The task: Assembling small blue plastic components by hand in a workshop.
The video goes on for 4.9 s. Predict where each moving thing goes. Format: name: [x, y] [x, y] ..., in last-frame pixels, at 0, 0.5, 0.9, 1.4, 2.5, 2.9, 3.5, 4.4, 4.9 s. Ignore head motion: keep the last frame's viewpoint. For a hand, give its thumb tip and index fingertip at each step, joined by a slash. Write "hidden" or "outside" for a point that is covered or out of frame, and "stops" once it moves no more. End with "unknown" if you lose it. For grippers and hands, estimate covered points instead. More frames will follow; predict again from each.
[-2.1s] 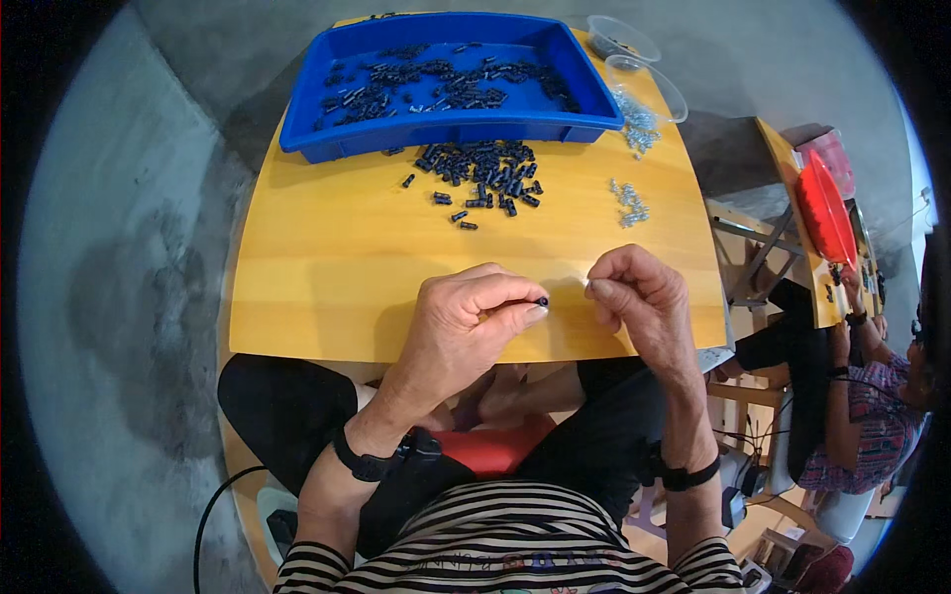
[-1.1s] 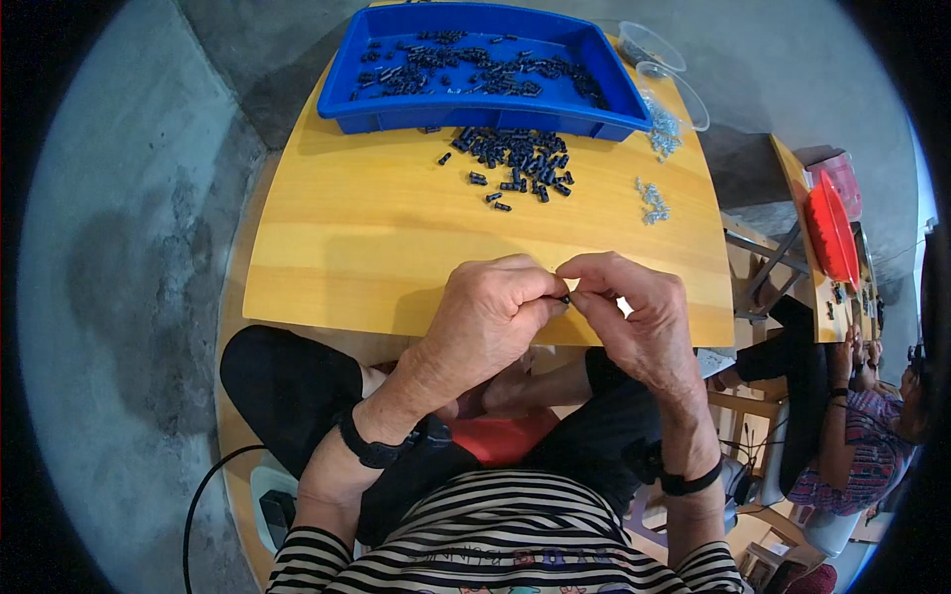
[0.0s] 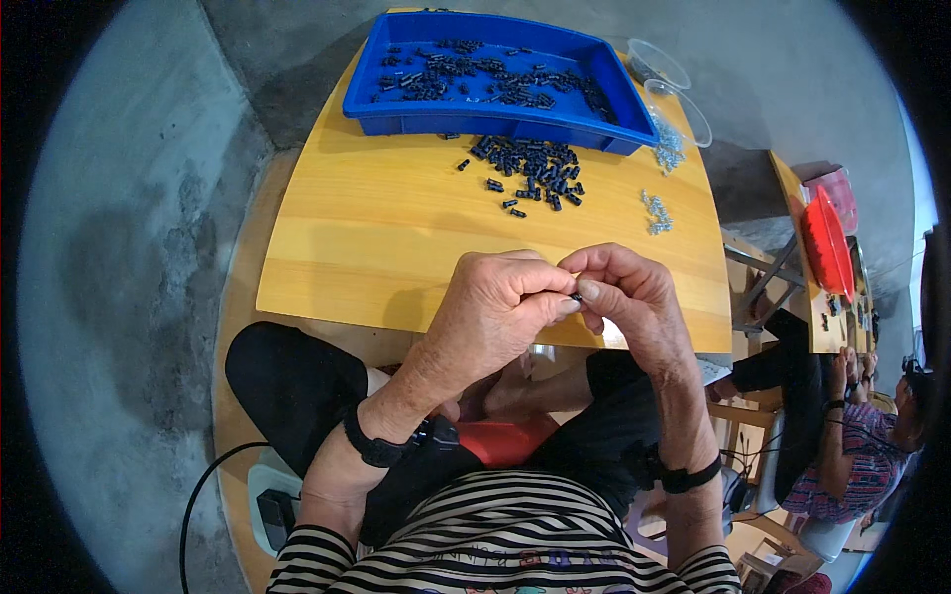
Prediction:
dark blue plastic socket piece: [575, 296] [552, 270] [519, 241] [480, 210] [525, 248] [524, 249] [531, 250] [526, 244] [528, 236]
small clear spring insert: [568, 281] [555, 268] [522, 240] [483, 210] hidden hidden hidden hidden hidden
dark blue plastic plug piece: [517, 212] [517, 212] [517, 212] [509, 204] [536, 231] [530, 234] [532, 240] [526, 236] [528, 228]
left hand: [565, 302]/[569, 291] [545, 273]/[548, 267] unknown
right hand: [579, 284]/[565, 270] [584, 266]/[565, 252] [556, 260]/[558, 243] [522, 215]/[530, 208] [549, 225]/[536, 220] [544, 228]/[531, 222] [530, 241]/[528, 236] [527, 235]/[521, 233] [530, 228]/[523, 219]

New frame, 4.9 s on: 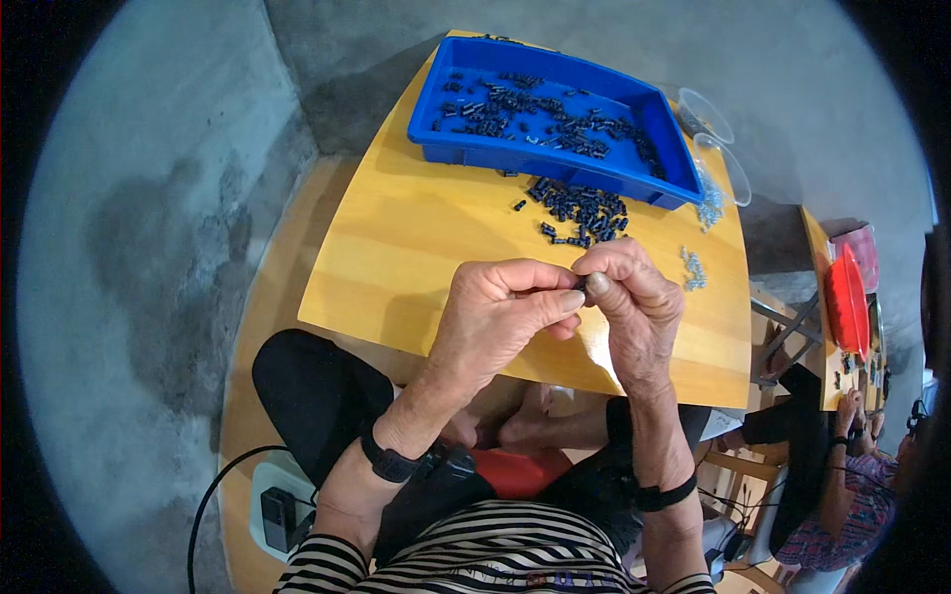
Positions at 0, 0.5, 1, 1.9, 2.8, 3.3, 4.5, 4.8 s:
dark blue plastic plug piece: [584, 282] [585, 284] [581, 291] hidden [586, 303] hidden hidden hidden
left hand: [574, 296]/[579, 289] [572, 292]/[577, 283] [564, 292]/[570, 291] [573, 318]/[576, 315] [582, 320]/[575, 317] [571, 315]/[569, 308] [545, 305]/[539, 309] [538, 310]/[536, 308]
right hand: [583, 279]/[577, 271] [580, 290]/[572, 271] [552, 324]/[564, 276] [549, 341]/[563, 296] [571, 331]/[586, 280] [572, 320]/[595, 310] [538, 320]/[571, 311] [536, 319]/[565, 314]

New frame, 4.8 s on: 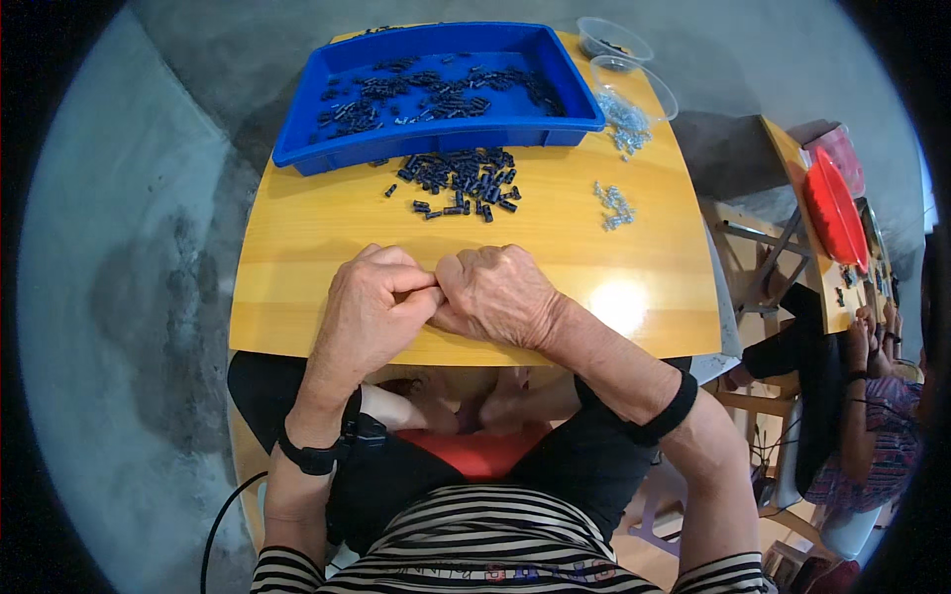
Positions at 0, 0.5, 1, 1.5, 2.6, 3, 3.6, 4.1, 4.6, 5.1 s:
dark blue plastic socket piece: hidden hidden hidden hidden hidden hidden [424, 273] [428, 294] [600, 313] hidden
dark blue plastic plug piece: hidden hidden hidden hidden hidden hidden [425, 269] [428, 285] [601, 308] hidden
left hand: [423, 292]/[422, 290] [417, 289]/[417, 293] [409, 289]/[409, 290] [414, 287]/[414, 289] [417, 289]/[409, 291] [418, 290]/[409, 291] [421, 285]/[421, 285] [418, 287]/[428, 296] [397, 252]/[401, 244] [426, 222]/[423, 197]
right hand: [431, 300]/[464, 288] [423, 304]/[459, 290] [417, 306]/[452, 294] [429, 302]/[456, 291] [428, 297]/[459, 287] [431, 301]/[455, 284] [427, 299]/[456, 266] [427, 314]/[432, 283] [589, 329]/[604, 295] [739, 301]/[741, 279]

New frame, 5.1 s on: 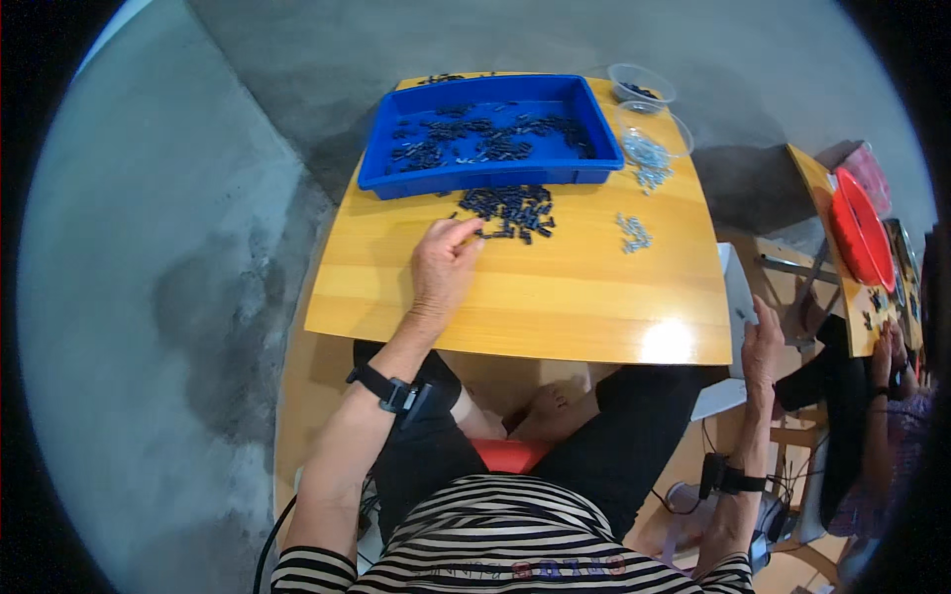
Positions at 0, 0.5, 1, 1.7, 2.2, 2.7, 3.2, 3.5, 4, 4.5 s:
left hand: [476, 243]/[474, 222] [494, 246]/[489, 227] [498, 228]/[498, 221] [500, 232]/[502, 226] [504, 233]/[506, 229] [505, 233]/[505, 228] [491, 243]/[490, 238] [491, 249]/[490, 242] [495, 251]/[495, 242] [505, 235]/[500, 229]
right hand: [756, 321]/[757, 299] [630, 267]/[626, 256] [580, 268]/[577, 262] [577, 268]/[574, 262] [572, 268]/[571, 265] [497, 294]/[496, 285] [507, 265]/[508, 255] [508, 256]/[511, 247] [514, 247]/[514, 244] [521, 237]/[516, 238]

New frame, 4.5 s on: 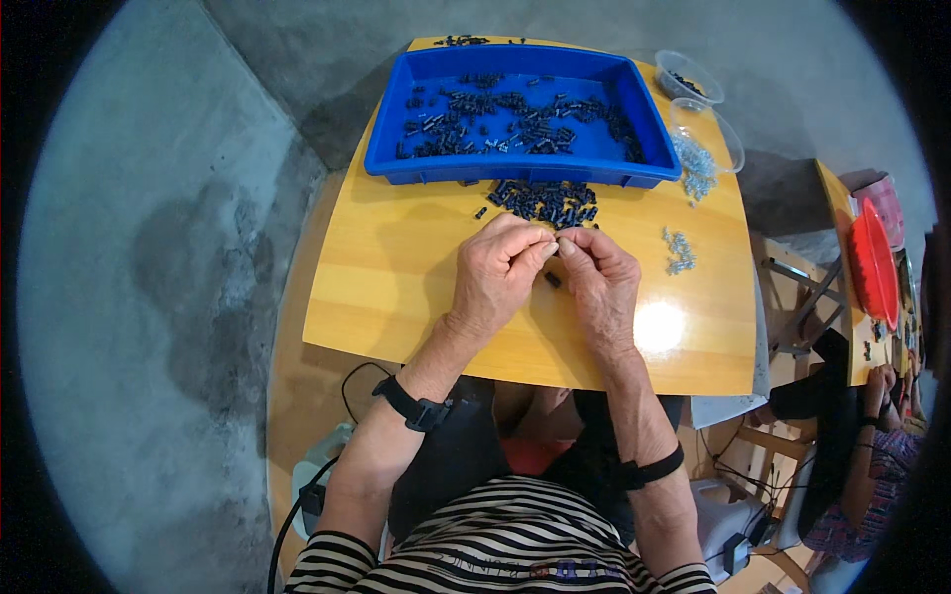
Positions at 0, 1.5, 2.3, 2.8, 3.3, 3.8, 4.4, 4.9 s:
right hand: [565, 246]/[558, 246] [564, 252]/[561, 244] [563, 254]/[567, 257] [567, 258]/[563, 266] [562, 258]/[566, 255] [562, 256]/[566, 257] [558, 256]/[560, 253] [563, 256]/[568, 254]

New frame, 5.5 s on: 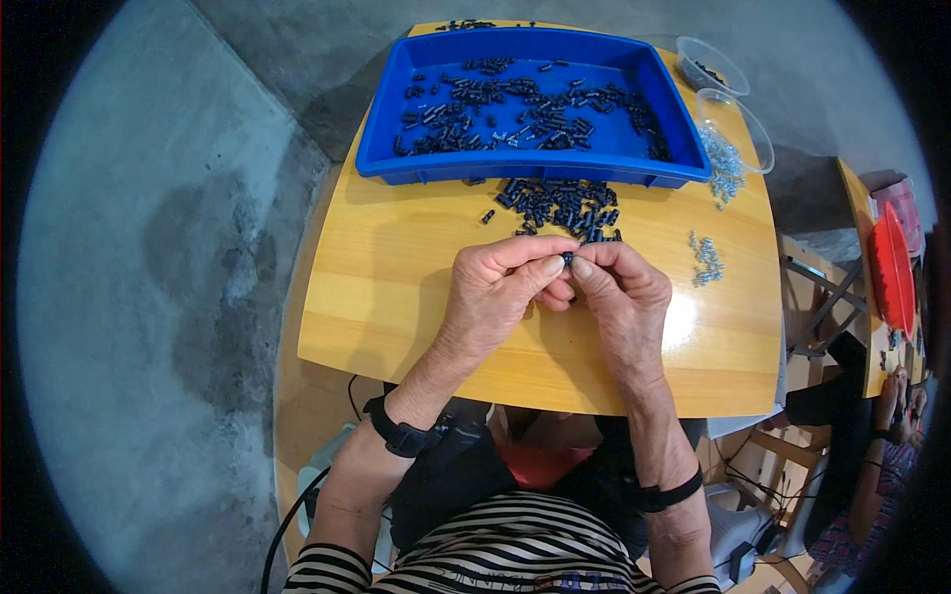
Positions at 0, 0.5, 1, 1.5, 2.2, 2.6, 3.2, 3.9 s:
dark blue plastic socket piece: [568, 258] [566, 256] [565, 259] [571, 270] [566, 263] [571, 267] [550, 254] [571, 287]
small clear spring insert: hidden hidden hidden hidden hidden hidden [559, 267] [585, 285]
left hand: [559, 261]/[572, 246] [560, 265]/[569, 249] [557, 265]/[568, 248] [564, 273]/[576, 254] [558, 270]/[561, 256] [559, 268]/[569, 255] [543, 254]/[556, 248] [558, 291]/[570, 279]
right hand: [577, 264]/[575, 265] [570, 273]/[581, 269] [571, 267]/[578, 263] [574, 281]/[589, 273] [573, 277]/[581, 271] [578, 272]/[583, 263] [570, 275]/[572, 272] [590, 292]/[589, 284]

